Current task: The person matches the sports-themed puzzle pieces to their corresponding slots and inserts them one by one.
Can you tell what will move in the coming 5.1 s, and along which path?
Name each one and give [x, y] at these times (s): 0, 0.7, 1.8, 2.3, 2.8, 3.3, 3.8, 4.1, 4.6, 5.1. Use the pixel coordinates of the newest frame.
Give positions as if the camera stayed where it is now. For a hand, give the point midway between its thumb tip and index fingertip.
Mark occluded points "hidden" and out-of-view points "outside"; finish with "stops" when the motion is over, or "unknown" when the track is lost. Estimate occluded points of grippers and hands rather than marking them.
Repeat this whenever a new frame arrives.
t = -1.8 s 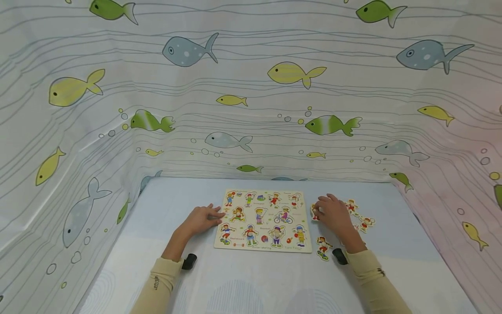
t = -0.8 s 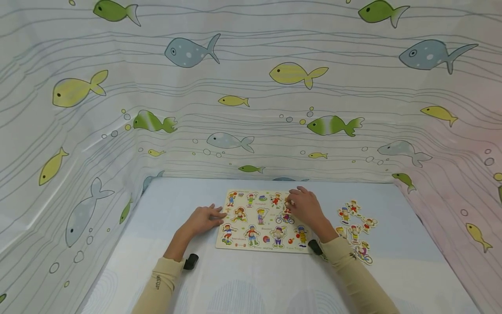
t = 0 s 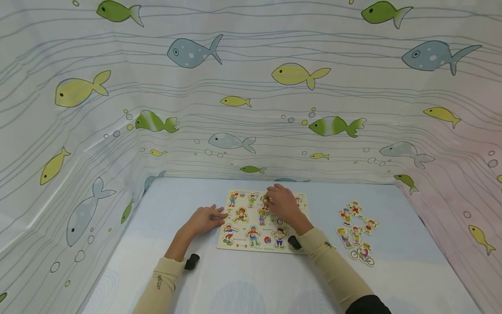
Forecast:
basketball player puzzle piece: [266, 203] [243, 201] [232, 202] stops
right hand: [259, 202] [237, 199] [228, 200] [227, 200] [230, 198] [233, 200] [239, 202] [245, 205] [254, 207] [266, 210]

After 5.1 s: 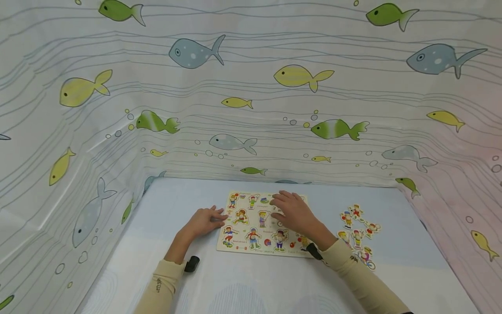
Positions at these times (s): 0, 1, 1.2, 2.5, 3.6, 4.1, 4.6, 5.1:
blue-capped bowler puzzle piece: [347, 219] [347, 219] [347, 219] [347, 219] [346, 219] [344, 219] [332, 217] [314, 216]
right hand: [267, 212] [298, 212] [306, 212] [341, 215] [345, 222] [342, 221] [330, 219] [311, 218]

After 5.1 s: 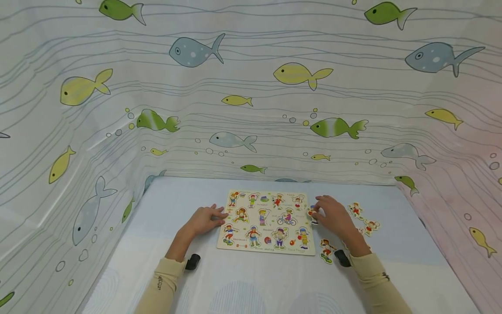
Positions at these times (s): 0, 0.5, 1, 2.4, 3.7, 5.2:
blue-capped bowler puzzle piece: [314, 215] [294, 213] [294, 209] [302, 206] [304, 236] [304, 237]
right hand: [310, 217] [290, 217] [290, 212] [298, 208] [300, 238] [327, 214]

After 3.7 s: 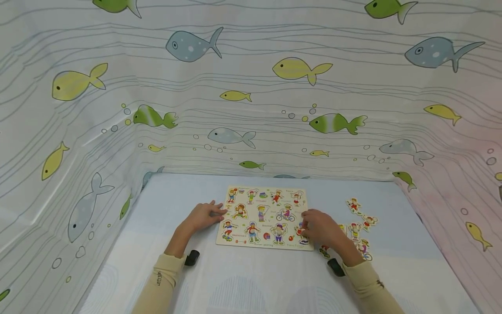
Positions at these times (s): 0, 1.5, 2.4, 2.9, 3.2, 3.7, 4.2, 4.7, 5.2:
red-shirted soccer player puzzle piece: [354, 206] hidden [354, 205] [354, 206] [353, 206] [353, 206] [345, 202] [331, 200] [318, 197]
right hand: [298, 234] [326, 211] [348, 206] [351, 207] [352, 207] [352, 206] [344, 200] [329, 197] [316, 194]

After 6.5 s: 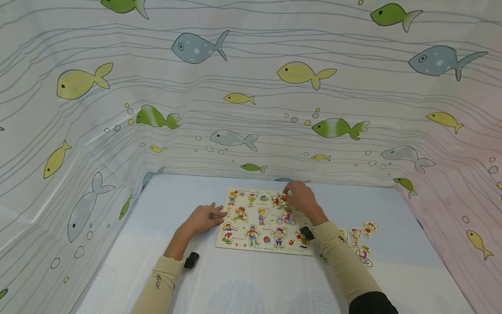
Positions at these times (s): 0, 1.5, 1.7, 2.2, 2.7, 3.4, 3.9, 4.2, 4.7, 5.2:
right hand: [279, 196] [272, 200] [272, 200] [273, 199] [280, 200] [297, 207] [314, 210] [326, 213] [345, 217] [360, 224]

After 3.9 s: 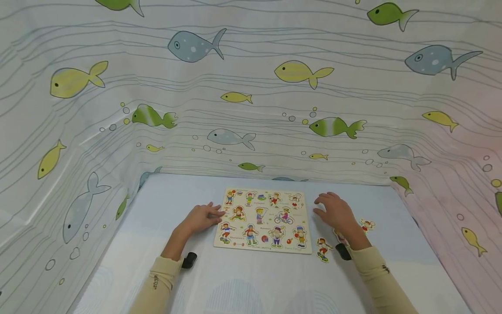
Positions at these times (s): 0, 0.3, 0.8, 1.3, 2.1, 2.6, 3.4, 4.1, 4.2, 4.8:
red-haired racket player puzzle piece: [367, 226] [367, 226] [367, 226] [367, 226] [365, 226] [366, 225] [354, 216] [334, 208] [331, 207] [315, 202]
right hand: [312, 209] [323, 212] [342, 216] [357, 222] [365, 228] [365, 227] [350, 218] [330, 210] [327, 209] [310, 204]

